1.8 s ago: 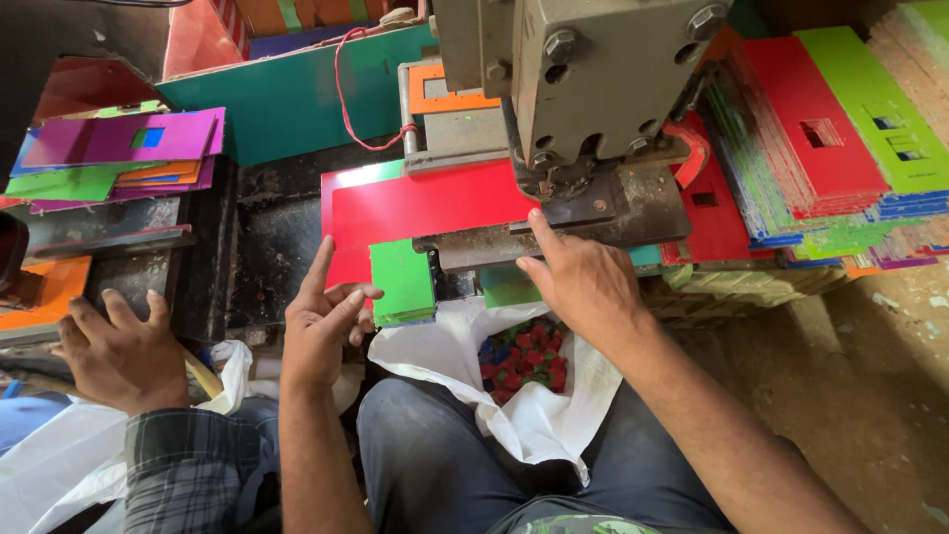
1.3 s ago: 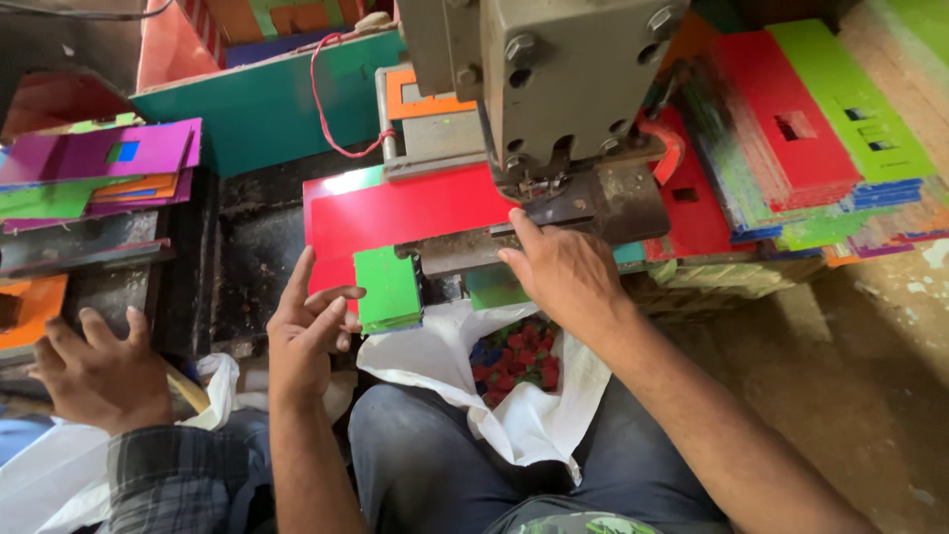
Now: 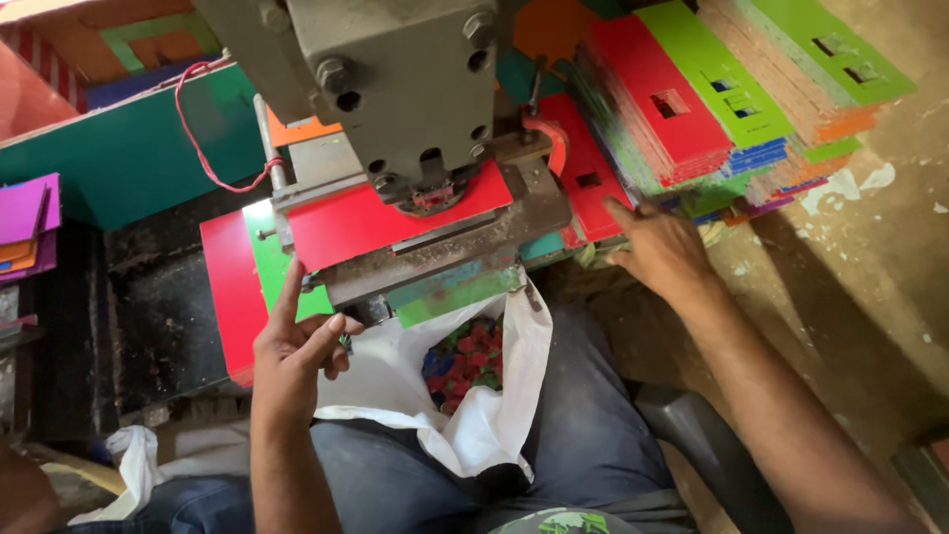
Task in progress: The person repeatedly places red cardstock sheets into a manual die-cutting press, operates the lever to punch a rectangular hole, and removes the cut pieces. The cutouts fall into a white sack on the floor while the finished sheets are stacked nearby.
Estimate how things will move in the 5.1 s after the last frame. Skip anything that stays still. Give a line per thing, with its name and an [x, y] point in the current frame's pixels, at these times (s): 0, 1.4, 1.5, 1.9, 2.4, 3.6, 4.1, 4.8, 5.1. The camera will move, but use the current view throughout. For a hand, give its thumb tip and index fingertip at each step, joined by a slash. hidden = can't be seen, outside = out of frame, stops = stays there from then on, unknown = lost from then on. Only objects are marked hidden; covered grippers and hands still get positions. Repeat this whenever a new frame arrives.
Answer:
red cardstock sheet: [389, 218] [397, 220] [386, 223] [391, 217] [395, 218] [389, 220] [433, 326] [602, 176] [587, 166]
red cardstock sheet: [234, 289] [234, 289] [234, 289] [234, 289] [234, 289] [234, 289] [234, 289] [234, 289] [223, 313]
left hand: [339, 318]/[296, 261] [317, 297]/[299, 258] [305, 283]/[301, 266] [307, 260]/[319, 276] [309, 253]/[323, 278] [313, 248]/[328, 274] [320, 349]/[337, 371] [251, 358]/[227, 385] [229, 359]/[221, 370]
right hand: [613, 258]/[611, 197] [505, 212]/[504, 186] [497, 211]/[495, 186] [504, 201]/[502, 174] [506, 192]/[507, 177] [501, 193]/[500, 172] [523, 363]/[511, 287] [609, 263]/[635, 227] [582, 229]/[617, 218]

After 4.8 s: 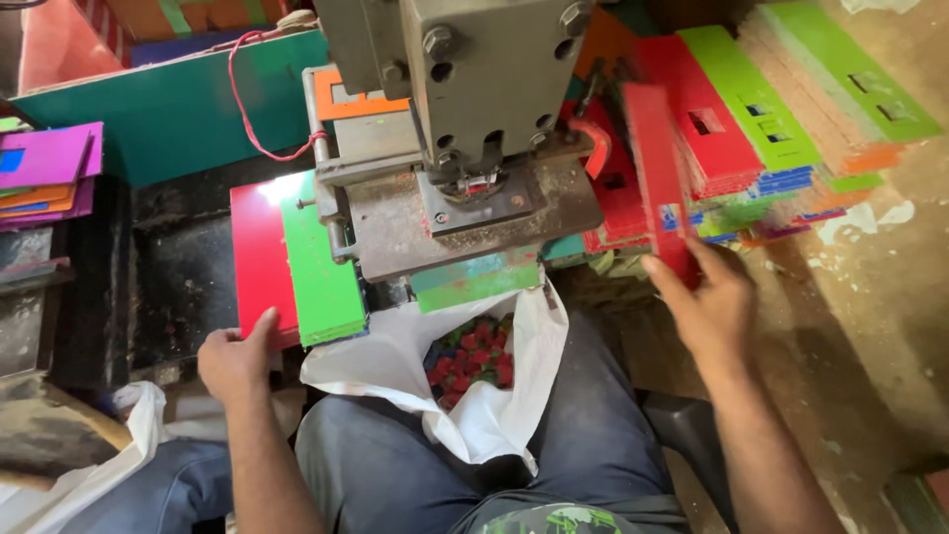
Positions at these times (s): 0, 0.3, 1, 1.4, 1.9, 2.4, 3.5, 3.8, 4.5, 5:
red cardstock sheet: [658, 178] [634, 170] [631, 182] stops
red cardstock sheet: [262, 261] [271, 260] [266, 245] [272, 260] [351, 309] [374, 268] [362, 205] [370, 205] [452, 196] [461, 188]
left hand: [272, 316]/[243, 339] [250, 313]/[240, 323] [300, 298]/[253, 288] [297, 323]/[259, 329] [328, 422]/[275, 408] [323, 354]/[285, 306] [303, 243]/[279, 233] [300, 247]/[265, 241] [394, 275]/[351, 225] [395, 268]/[357, 219]
right hand: [649, 265]/[678, 234] [619, 232]/[653, 227] [628, 229]/[650, 218] [660, 211]/[676, 193] [466, 286]/[463, 226] [469, 267]/[457, 230] [461, 245]/[461, 212] [464, 245]/[469, 208] [545, 236]/[555, 191] [546, 237]/[558, 190]

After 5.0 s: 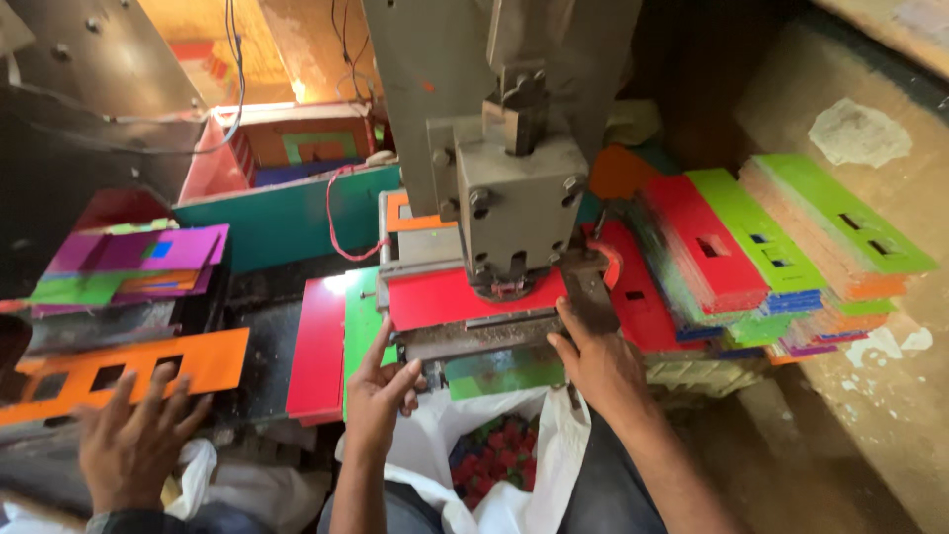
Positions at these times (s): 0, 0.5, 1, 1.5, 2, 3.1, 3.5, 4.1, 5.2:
red cardstock sheet: [472, 298] [474, 298] [472, 294] [472, 289] [474, 291] [470, 297] [472, 295] [493, 416] [635, 281]
left hand: [416, 365]/[387, 321] [420, 368]/[389, 322] [419, 366]/[387, 319] [417, 364]/[385, 316] [405, 348]/[391, 315] [395, 322]/[401, 339] [397, 315]/[405, 330] [397, 446]/[407, 461] [327, 402]/[287, 403]
right hand: [553, 340]/[563, 298] [557, 344]/[565, 297] [558, 341]/[563, 293] [559, 338]/[563, 292] [559, 341]/[564, 296] [559, 324]/[561, 301] [557, 306]/[562, 295] [575, 452]/[583, 420] [624, 346]/[664, 343]

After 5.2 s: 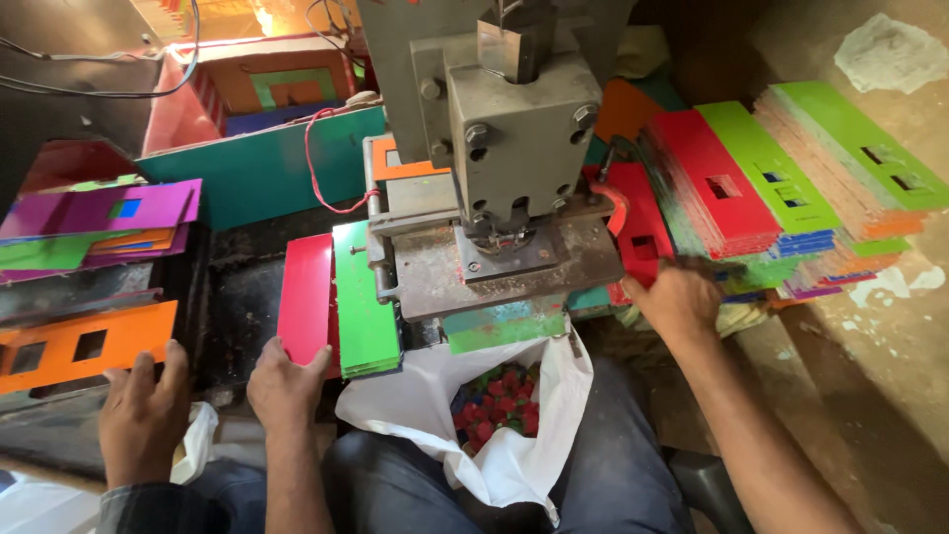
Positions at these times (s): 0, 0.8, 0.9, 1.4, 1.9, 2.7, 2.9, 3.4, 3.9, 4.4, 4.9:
red cardstock sheet: [305, 298] [381, 326] [389, 320] [390, 282] [385, 267] [391, 257] [390, 257] [407, 255] [469, 251] [459, 247] [460, 248]
left hand: [326, 349]/[284, 351] [333, 408]/[298, 362] [335, 399]/[308, 351] [331, 333]/[302, 308] [324, 302]/[301, 288] [325, 292]/[301, 277] [326, 293]/[302, 277] [344, 288]/[321, 273] [417, 278]/[393, 263] [409, 275]/[385, 260] [407, 278]/[385, 264]
right hand: [625, 285]/[665, 281] [485, 311]/[481, 269] [477, 305]/[473, 278] [479, 291]/[473, 269] [481, 300]/[478, 271] [481, 298]/[483, 263] [485, 299]/[485, 264] [500, 296]/[502, 258] [578, 294]/[570, 251] [667, 310]/[676, 269] [634, 289]/[645, 272]

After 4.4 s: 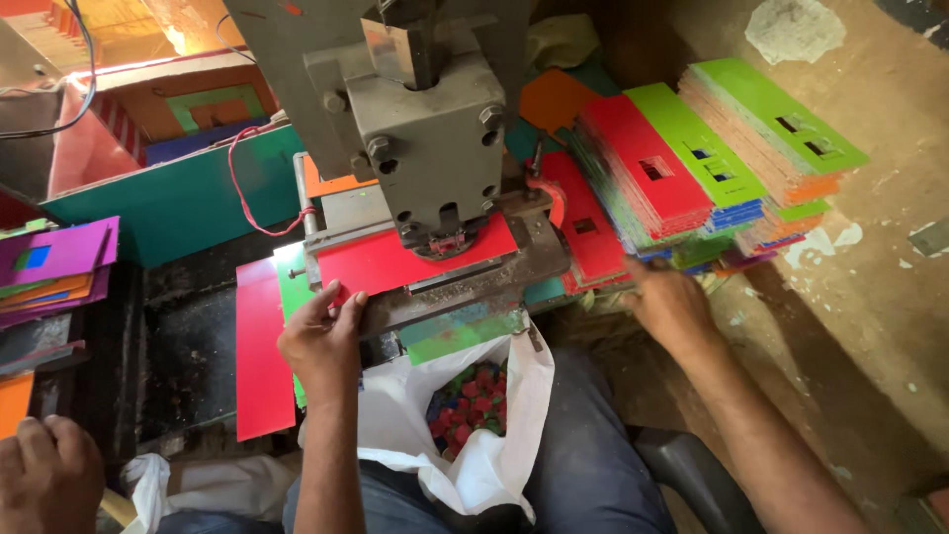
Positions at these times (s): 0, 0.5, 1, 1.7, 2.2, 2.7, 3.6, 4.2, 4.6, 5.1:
red cardstock sheet: [406, 260] [408, 261] [411, 265] [410, 263] [412, 262] [410, 261] [411, 263] [458, 361] [551, 424] [594, 216]
left hand: [358, 294]/[333, 281] [357, 297]/[333, 286] [362, 298]/[336, 285] [362, 296]/[334, 282] [334, 287]/[323, 287] [335, 286]/[331, 291] [338, 286]/[332, 292] [374, 408]/[380, 409] [515, 469]/[503, 451] [240, 426]/[210, 446]
right hand: [624, 299]/[628, 257] [590, 281]/[600, 263] [524, 272]/[514, 253] [525, 270]/[515, 250] [513, 252]/[517, 242] [514, 249]/[515, 231] [514, 249]/[512, 229] [550, 376]/[549, 338] [601, 453]/[596, 371] [585, 294]/[623, 254]

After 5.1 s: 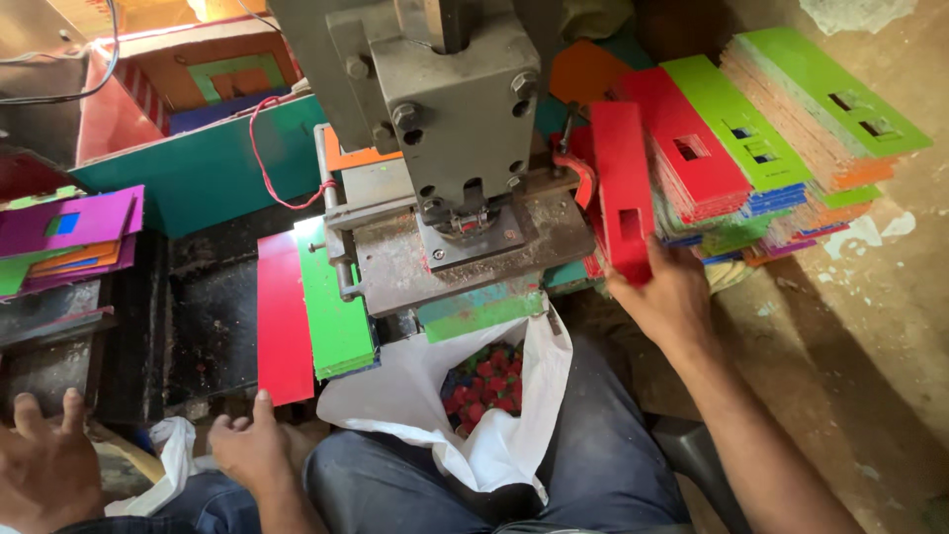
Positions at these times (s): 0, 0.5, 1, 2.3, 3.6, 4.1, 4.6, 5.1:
red cardstock sheet: [623, 190] [601, 183] [603, 204] stops
red cardstock sheet: [283, 317] [248, 343] [321, 318] [343, 258] [397, 246] [432, 237] stops
left hand: [261, 393]/[232, 411] [220, 407]/[229, 412] [204, 328]/[214, 321] [270, 310]/[256, 297] [346, 355]/[306, 291] [388, 339]/[344, 273] stops
right hand: [609, 272]/[650, 231] [597, 251]/[628, 253] [483, 309]/[479, 272] [435, 295]/[443, 253] [491, 286]/[494, 239] [533, 274]/[534, 229] [529, 268]/[530, 228] [529, 265]/[530, 229]

